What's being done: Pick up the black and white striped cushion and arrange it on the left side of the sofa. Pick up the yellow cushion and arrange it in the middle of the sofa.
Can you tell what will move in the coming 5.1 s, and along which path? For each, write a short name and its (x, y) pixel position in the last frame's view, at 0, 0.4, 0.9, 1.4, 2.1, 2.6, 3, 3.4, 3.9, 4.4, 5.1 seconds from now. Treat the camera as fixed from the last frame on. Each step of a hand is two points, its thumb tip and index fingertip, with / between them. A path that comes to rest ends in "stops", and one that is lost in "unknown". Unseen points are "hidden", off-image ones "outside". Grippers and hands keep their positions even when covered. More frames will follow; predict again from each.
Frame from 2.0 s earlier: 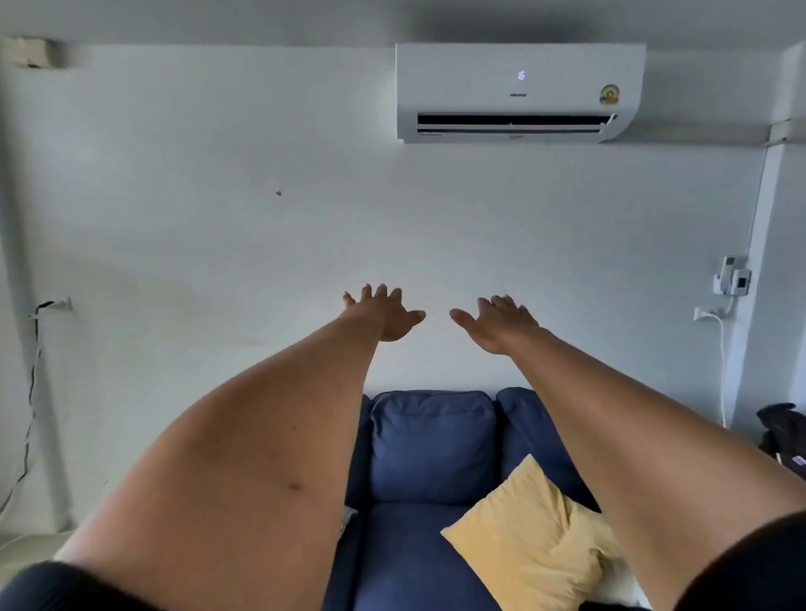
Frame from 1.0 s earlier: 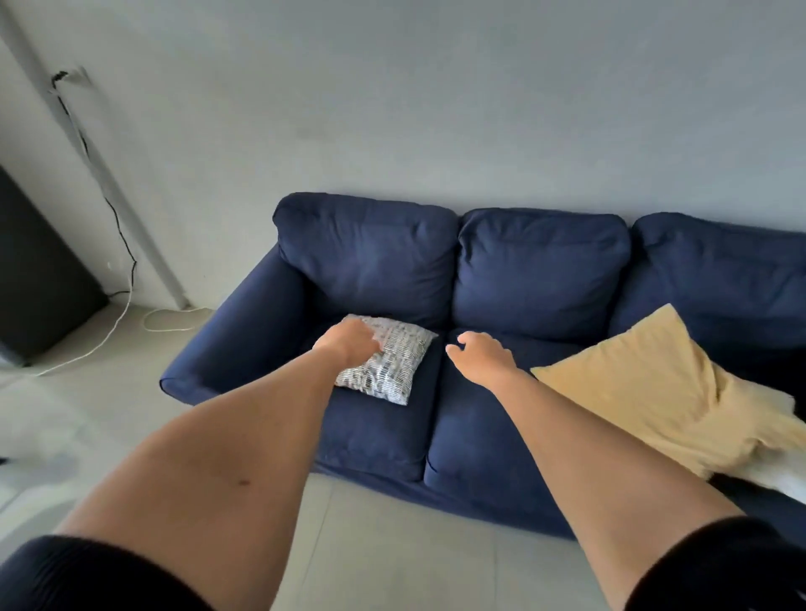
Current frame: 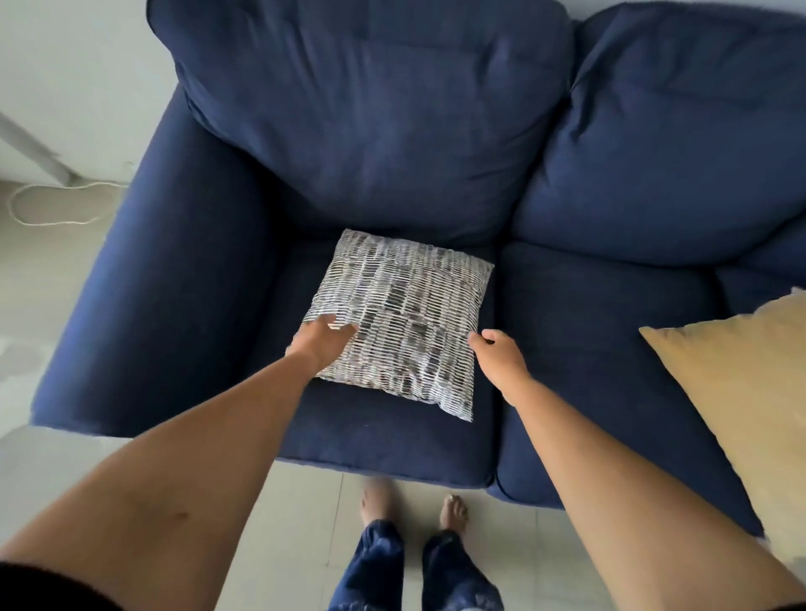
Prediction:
black and white striped cushion: (401, 320) (401, 320) (398, 322) (391, 214) (387, 185) (391, 190) (390, 186) (510, 175) stops
yellow cushion: (749, 403) (749, 403) (749, 403) (749, 403) (749, 403) (749, 403) (749, 403) (749, 403) (749, 403) outside (788, 388)
left hand: (356, 322)/(333, 317) (389, 278)/(373, 256) (349, 265)/(327, 273) (318, 207)/(321, 203) (301, 133)/(299, 134) (303, 136)/(299, 140) (312, 131)/(299, 114) (427, 207)/(438, 199) (661, 322)/(665, 319) outside outside/(791, 300)
right hand: (471, 332)/(482, 331) (426, 279)/(444, 260) (453, 278)/(478, 296) (459, 200)/(471, 194) (484, 149)/(483, 150) (491, 148)/(490, 150) (493, 154)/(499, 151) (586, 239)/(579, 220) outside outside outside

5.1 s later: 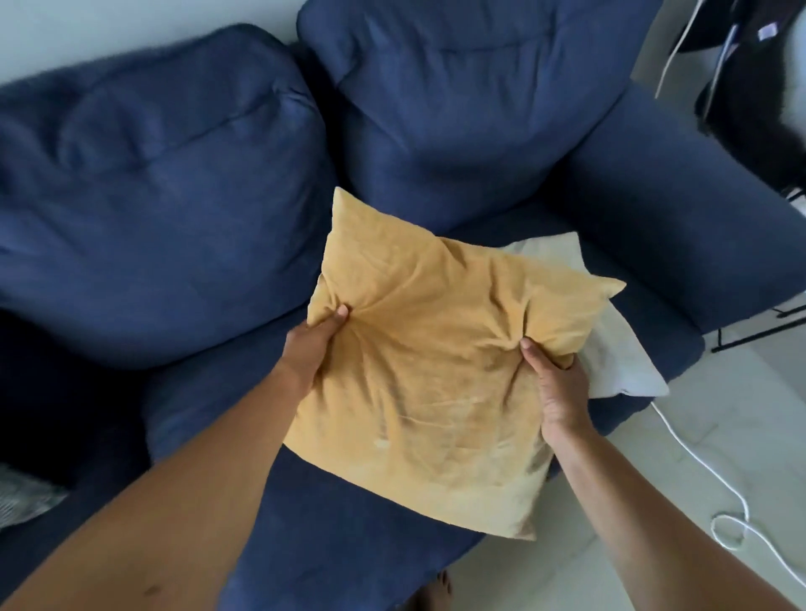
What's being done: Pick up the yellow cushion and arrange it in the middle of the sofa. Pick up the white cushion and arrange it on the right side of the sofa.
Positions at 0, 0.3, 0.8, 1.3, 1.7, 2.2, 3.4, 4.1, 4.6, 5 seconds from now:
yellow cushion: (435, 365) (332, 316) (255, 291) (239, 290) (254, 322) (248, 320) (174, 352) stops
white cushion: (598, 328) (598, 328) (598, 328) (598, 328) (598, 328) (598, 328) (543, 314) (473, 172) (444, 202) (464, 182)
left hand: (349, 303)/(340, 315) (159, 320)/(175, 323) (96, 371)/(91, 361) outside outside outside (467, 280)/(415, 312) (396, 202)/(371, 214) (360, 172)/(316, 199) (377, 168)/(359, 173)
right hand: (520, 340)/(537, 337) (403, 264)/(415, 253) (292, 241)/(303, 235) (264, 143)/(270, 146) (258, 169)/(268, 167) (265, 168)/(287, 169) (584, 272)/(599, 285) (520, 147)/(516, 139) (480, 138)/(508, 138) (504, 126)/(505, 134)

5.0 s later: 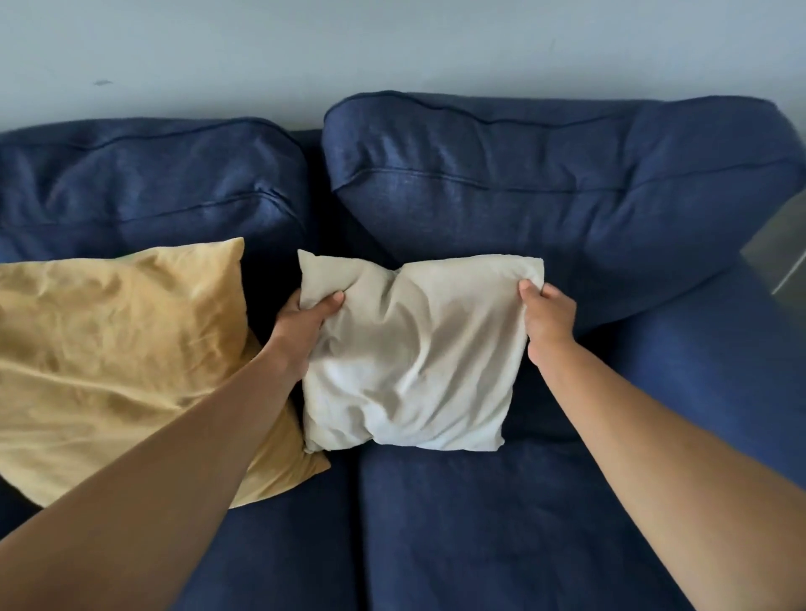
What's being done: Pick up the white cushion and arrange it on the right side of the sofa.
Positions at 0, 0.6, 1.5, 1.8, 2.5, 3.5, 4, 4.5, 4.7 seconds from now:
white cushion: (416, 353) (522, 326) (535, 322) (533, 319) (496, 316) (528, 323) (524, 316) (525, 322) (532, 322)
left hand: (344, 292)/(331, 286) (405, 253)/(408, 259) (422, 228)/(409, 235) (409, 260)/(416, 266) (423, 404)/(409, 399) (458, 305)/(440, 263) (464, 272)/(440, 234) (463, 282)/(443, 241) (426, 254)/(365, 242)
right hand: (522, 284)/(517, 295) (649, 265)/(653, 285) (648, 213)/(643, 220) (647, 240)/(642, 256) (556, 395)/(576, 381) (579, 284)/(607, 245) (575, 267)/(597, 235) (591, 260)/(599, 230) (619, 245)/(668, 224)

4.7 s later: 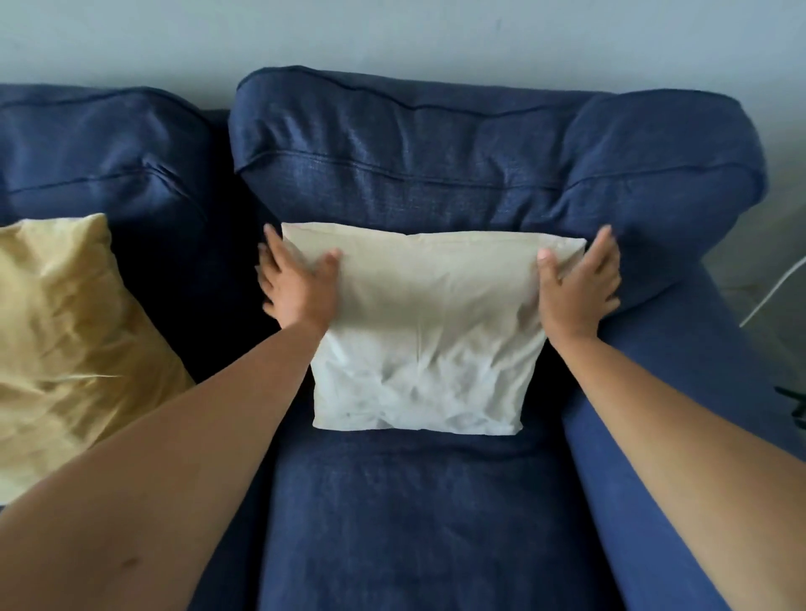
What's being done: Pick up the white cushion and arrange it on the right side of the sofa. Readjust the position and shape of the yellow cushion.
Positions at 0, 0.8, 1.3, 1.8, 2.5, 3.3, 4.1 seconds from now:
yellow cushion: (69, 340) (69, 340) (69, 340) (69, 340) (69, 340) (69, 340) (136, 348)
white cushion: (428, 328) (432, 331) (429, 333) (427, 332) (427, 336) (455, 335) (455, 335)
left hand: (332, 247)/(269, 229) (343, 324)/(332, 305) (327, 320)/(325, 315) (339, 393)/(322, 395) (301, 237)/(311, 238) (180, 235)/(194, 220) outside
right hand: (545, 250)/(603, 230) (508, 331)/(510, 318) (523, 327)/(530, 323) (515, 389)/(527, 394) (554, 248)/(552, 266) (345, 255)/(345, 250) (64, 231)/(72, 236)

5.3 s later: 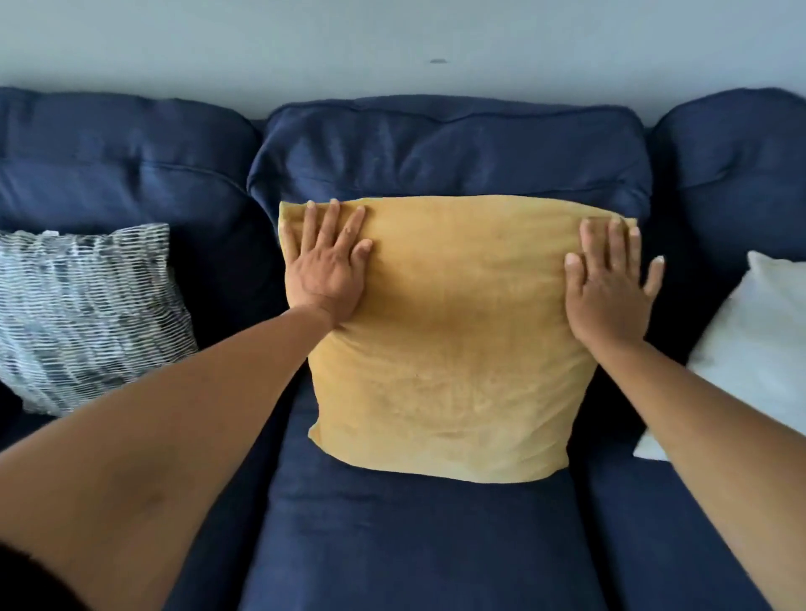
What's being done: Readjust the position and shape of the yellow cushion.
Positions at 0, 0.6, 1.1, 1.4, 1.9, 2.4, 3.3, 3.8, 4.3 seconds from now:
yellow cushion: (451, 338) (445, 333) (448, 316) (450, 305) (448, 313) (450, 309) (442, 335) stops
left hand: (364, 241)/(356, 211) (366, 286)/(351, 233) (418, 412)/(406, 345) (351, 384)/(343, 334) (401, 437)/(406, 440) (337, 451)/(326, 406) (300, 252)/(304, 256) (293, 219)/(292, 229) (280, 185)/(273, 177)
right hand: (573, 259)/(588, 226) (594, 298)/(640, 262) (547, 399)/(586, 356) (572, 413)/(599, 373) (470, 435)/(466, 442) (537, 456)/(547, 435) (600, 260)/(601, 259) (610, 247)/(606, 262) (642, 205)/(640, 196)

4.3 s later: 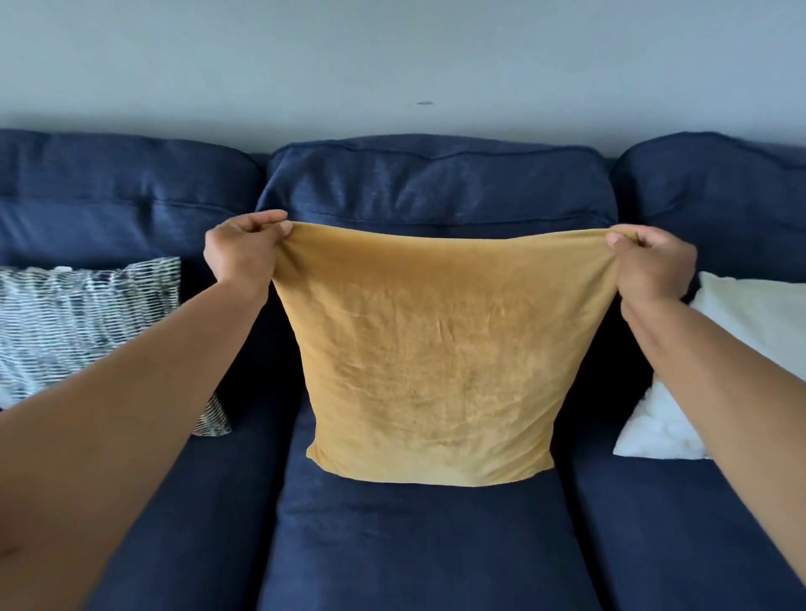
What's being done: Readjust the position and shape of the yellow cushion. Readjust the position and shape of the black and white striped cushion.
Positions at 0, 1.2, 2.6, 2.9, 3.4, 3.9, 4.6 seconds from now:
black and white striped cushion: (82, 328) (82, 328) (168, 344) (168, 349) (149, 351) (170, 347) (181, 347)
yellow cushion: (438, 353) (428, 367) (160, 365) stops
left hand: (290, 223)/(284, 216) (335, 302)/(315, 251) outside outside outside outside outside
right hand: (608, 235)/(606, 229) (486, 301)/(514, 263) (152, 303)/(198, 301) (144, 302)/(161, 295) (133, 298)/(127, 295) (131, 424)/(150, 405) (184, 387)/(208, 363)

